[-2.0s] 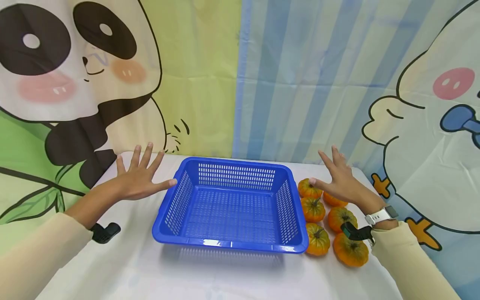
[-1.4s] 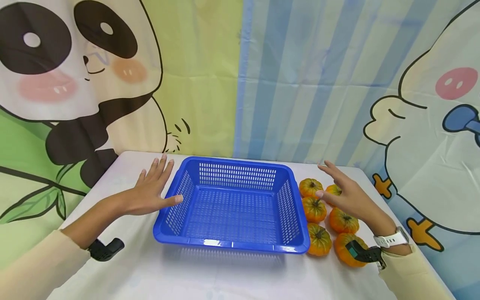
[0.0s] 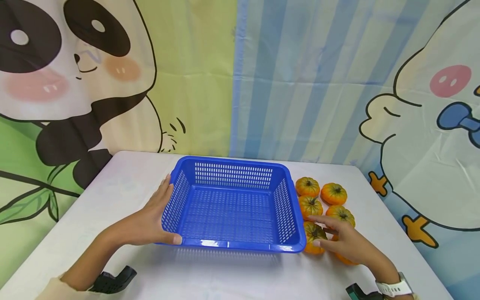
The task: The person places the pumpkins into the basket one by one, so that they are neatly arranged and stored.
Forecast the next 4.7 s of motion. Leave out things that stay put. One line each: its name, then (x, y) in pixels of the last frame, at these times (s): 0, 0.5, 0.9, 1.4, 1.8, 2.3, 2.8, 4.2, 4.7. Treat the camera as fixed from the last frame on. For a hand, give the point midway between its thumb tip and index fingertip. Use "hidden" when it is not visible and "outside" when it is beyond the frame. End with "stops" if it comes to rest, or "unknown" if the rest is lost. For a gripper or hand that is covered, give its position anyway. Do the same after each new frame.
small orange pumpkin: (313, 238) (313, 238) (313, 238) (311, 240) (312, 235) (318, 219) (314, 206) (268, 196) (253, 193)
right hand: (309, 232) (308, 231) (308, 231) (306, 233) (308, 228) (321, 213) (320, 200) (270, 188) (254, 185)

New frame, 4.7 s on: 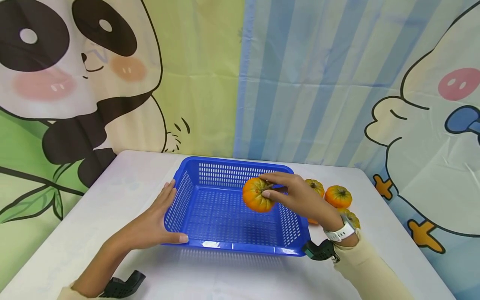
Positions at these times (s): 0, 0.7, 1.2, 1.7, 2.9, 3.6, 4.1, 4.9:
small orange pumpkin: (259, 195) (238, 190) (223, 196) (201, 211) (193, 225) stops
right hand: (259, 187) (237, 182) (219, 190) (196, 205) (186, 220) (187, 220) (191, 211) (209, 194)

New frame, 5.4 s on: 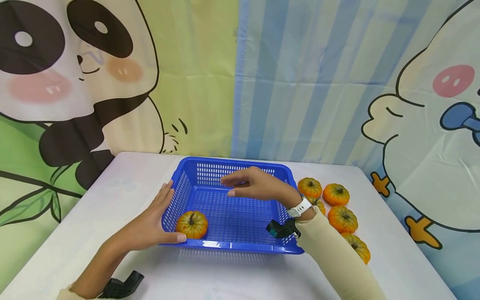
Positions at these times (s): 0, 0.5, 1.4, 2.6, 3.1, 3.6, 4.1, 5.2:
small orange pumpkin: (318, 207) (318, 207) (318, 207) (318, 207) (318, 207) (318, 207) (310, 213) (308, 214)
right hand: (222, 189) (244, 186) (287, 183) (309, 186) (313, 189) (307, 197) (307, 198) (306, 204)

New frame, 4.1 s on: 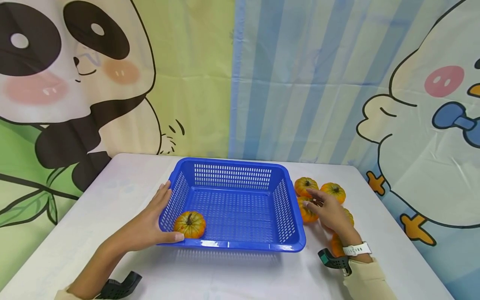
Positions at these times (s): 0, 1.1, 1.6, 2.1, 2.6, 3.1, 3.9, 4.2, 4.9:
small orange pumpkin: (306, 211) (305, 211) (304, 205) (306, 201) (308, 196) (308, 192) (298, 179) (288, 184) (273, 184)
right hand: (304, 197) (303, 203) (304, 197) (309, 193) (313, 188) (313, 184) (301, 171) (290, 175) (270, 175)

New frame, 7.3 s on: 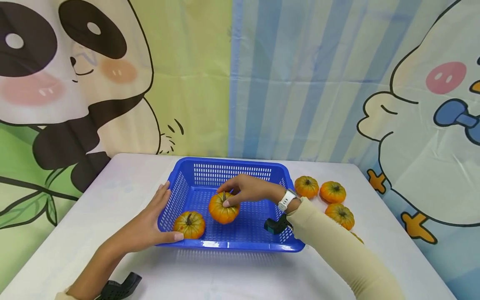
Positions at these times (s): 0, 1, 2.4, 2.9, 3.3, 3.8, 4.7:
small orange pumpkin: (223, 208) (221, 225) stops
right hand: (218, 201) (215, 219) (219, 220) (224, 208) (234, 189) (260, 167) (295, 164)

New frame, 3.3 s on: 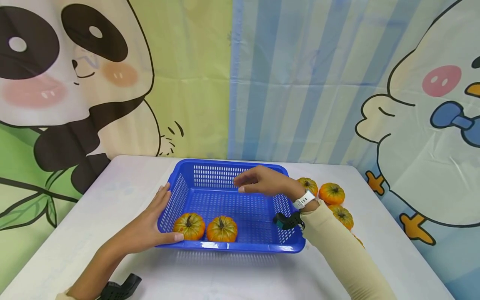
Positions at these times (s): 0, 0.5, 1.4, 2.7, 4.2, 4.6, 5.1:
small orange pumpkin: (307, 187) (307, 187) (307, 187) (301, 193) (299, 192) (300, 188) (298, 183)
right hand: (234, 190) (259, 168) (294, 165) (297, 181) (296, 184) (298, 181) (297, 175)

